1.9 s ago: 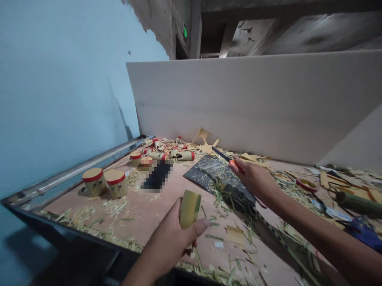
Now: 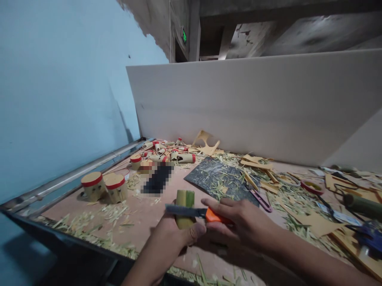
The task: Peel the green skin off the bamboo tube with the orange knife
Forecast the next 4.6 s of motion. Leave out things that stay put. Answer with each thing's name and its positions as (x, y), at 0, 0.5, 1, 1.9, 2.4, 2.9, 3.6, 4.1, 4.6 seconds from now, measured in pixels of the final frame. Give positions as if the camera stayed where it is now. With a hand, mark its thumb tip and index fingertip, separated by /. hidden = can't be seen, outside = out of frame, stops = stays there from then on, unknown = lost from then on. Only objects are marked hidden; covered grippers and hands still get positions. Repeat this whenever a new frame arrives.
short partly peeled bamboo tube: (185, 215) (186, 224) (185, 215) (186, 220) (186, 218) (185, 219) (185, 214) (185, 220) (187, 217)
orange utility knife: (208, 214) (233, 172) (212, 203) (216, 198) (204, 221) (223, 176) (205, 221) (228, 172) (208, 214)
left hand: (207, 221)/(197, 214) (207, 214)/(198, 220) (206, 218)/(195, 212) (196, 208)/(197, 216) (205, 220)/(194, 207) (201, 209)/(194, 219) (204, 219)/(196, 210) (206, 215)/(195, 218) (207, 219)/(194, 213)
right hand: (210, 227)/(200, 203) (225, 175)/(226, 173) (214, 214)/(206, 195) (216, 205)/(209, 186) (206, 237)/(196, 212) (224, 178)/(223, 177) (207, 233)/(197, 210) (214, 201)/(211, 182) (210, 224)/(201, 202)

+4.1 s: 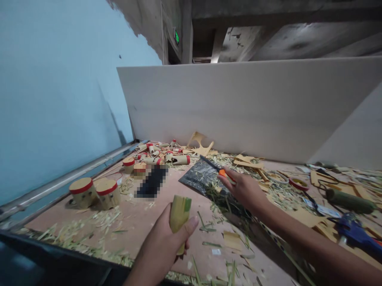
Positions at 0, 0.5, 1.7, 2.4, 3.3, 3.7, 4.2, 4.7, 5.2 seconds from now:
short partly peeled bamboo tube: (179, 222) (181, 219) (162, 181) (178, 225) stops
orange utility knife: (221, 172) (202, 214) (217, 182) (209, 201) (217, 173) (210, 192) (199, 223) (216, 184) (205, 210)
left hand: (200, 215)/(190, 219) (200, 220)/(189, 214) (163, 187)/(159, 189) (191, 211)/(187, 219) (194, 213)/(185, 216) (191, 212)/(183, 210) (196, 224)/(187, 210) (197, 215)/(186, 217) (197, 219)/(185, 212)
right hand: (208, 201)/(205, 182) (204, 224)/(196, 203) (216, 185)/(216, 183) (208, 209)/(208, 201) (214, 187)/(213, 176) (212, 201)/(207, 194) (200, 232)/(191, 206) (214, 192)/(209, 181) (204, 222)/(197, 200)

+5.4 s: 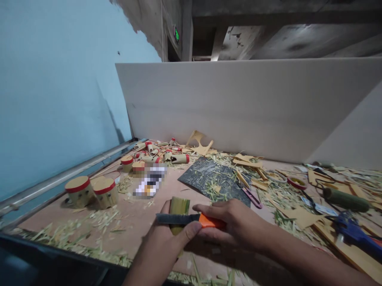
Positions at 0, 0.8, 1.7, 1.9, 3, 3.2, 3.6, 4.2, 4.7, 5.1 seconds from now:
orange utility knife: (201, 220) (213, 188) (203, 217) (221, 180) (221, 175) (221, 174) (209, 202) (202, 206) (210, 196) (198, 221)
left hand: (195, 219)/(186, 211) (190, 211)/(185, 218) (197, 219)/(188, 217) (196, 214)/(186, 218) (198, 219)/(187, 219) unknown
right hand: (200, 237)/(192, 210) (210, 194)/(220, 199) (204, 228)/(210, 216) (222, 187)/(223, 189) (220, 190)/(224, 194) (223, 177)/(226, 184) (212, 208)/(216, 210) (211, 204)/(214, 203) (213, 202)/(216, 204) (201, 227)/(205, 224)

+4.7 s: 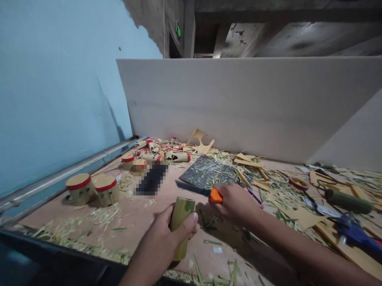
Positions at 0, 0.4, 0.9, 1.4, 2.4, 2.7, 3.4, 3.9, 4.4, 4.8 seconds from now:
short partly peeled bamboo tube: (181, 227) (181, 226) (180, 224) (181, 218) (180, 223) (182, 223) (178, 225) (178, 217) (183, 214) (184, 215)
orange utility knife: (213, 195) (200, 219) (214, 190) (204, 212) (201, 219) (202, 217) (217, 185) (209, 200) (205, 207) (204, 210)
left hand: (195, 212)/(191, 217) (200, 222)/(191, 215) (199, 215)/(188, 213) (198, 214)/(187, 210) (199, 226)/(188, 212) (200, 222)/(191, 212) (190, 207)/(187, 218) (194, 211)/(180, 196) (198, 217)/(190, 214) (200, 230)/(190, 222)
right hand: (215, 201)/(218, 203) (203, 225)/(207, 222) (216, 196)/(218, 199) (205, 222)/(210, 215) (206, 225)/(210, 224) (207, 226)/(207, 219) (219, 191)/(220, 197) (213, 206)/(215, 209) (204, 213)/(211, 215) (203, 216)/(209, 218)

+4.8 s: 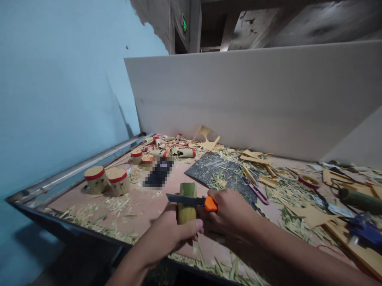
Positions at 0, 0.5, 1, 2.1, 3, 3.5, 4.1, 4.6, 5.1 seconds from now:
orange utility knife: (207, 203) (203, 213) (214, 182) (222, 174) (220, 180) (209, 202) (216, 173) (216, 189) (206, 204)
left hand: (203, 221)/(194, 214) (203, 221)/(193, 214) (201, 220)/(196, 210) (203, 223)/(199, 214) (203, 222)/(199, 217) (196, 214)/(192, 216) unknown
right hand: (206, 209)/(212, 211) (206, 220)/(209, 220) (219, 184)/(221, 190) (223, 178)/(226, 184) (223, 181)/(226, 186) (211, 210)/(214, 212) (218, 186)/(221, 191) (219, 194)/(223, 199) (210, 205)/(214, 206)

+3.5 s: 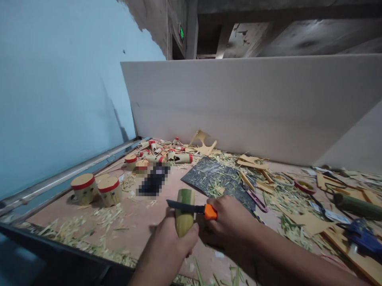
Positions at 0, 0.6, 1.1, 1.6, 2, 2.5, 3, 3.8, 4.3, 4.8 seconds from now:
orange utility knife: (207, 211) (214, 180) (215, 197) (205, 213) (216, 189) (206, 214) (216, 181) (203, 223) (223, 181) (208, 211)
right hand: (210, 220)/(213, 222) (217, 194)/(219, 198) (218, 202)/(222, 207) (209, 215)/(212, 215) (219, 194)/(221, 201) (210, 221)/(214, 222) (218, 198)/(222, 201) (208, 227)/(212, 229) (222, 187)/(226, 193) (212, 218)/(217, 222)

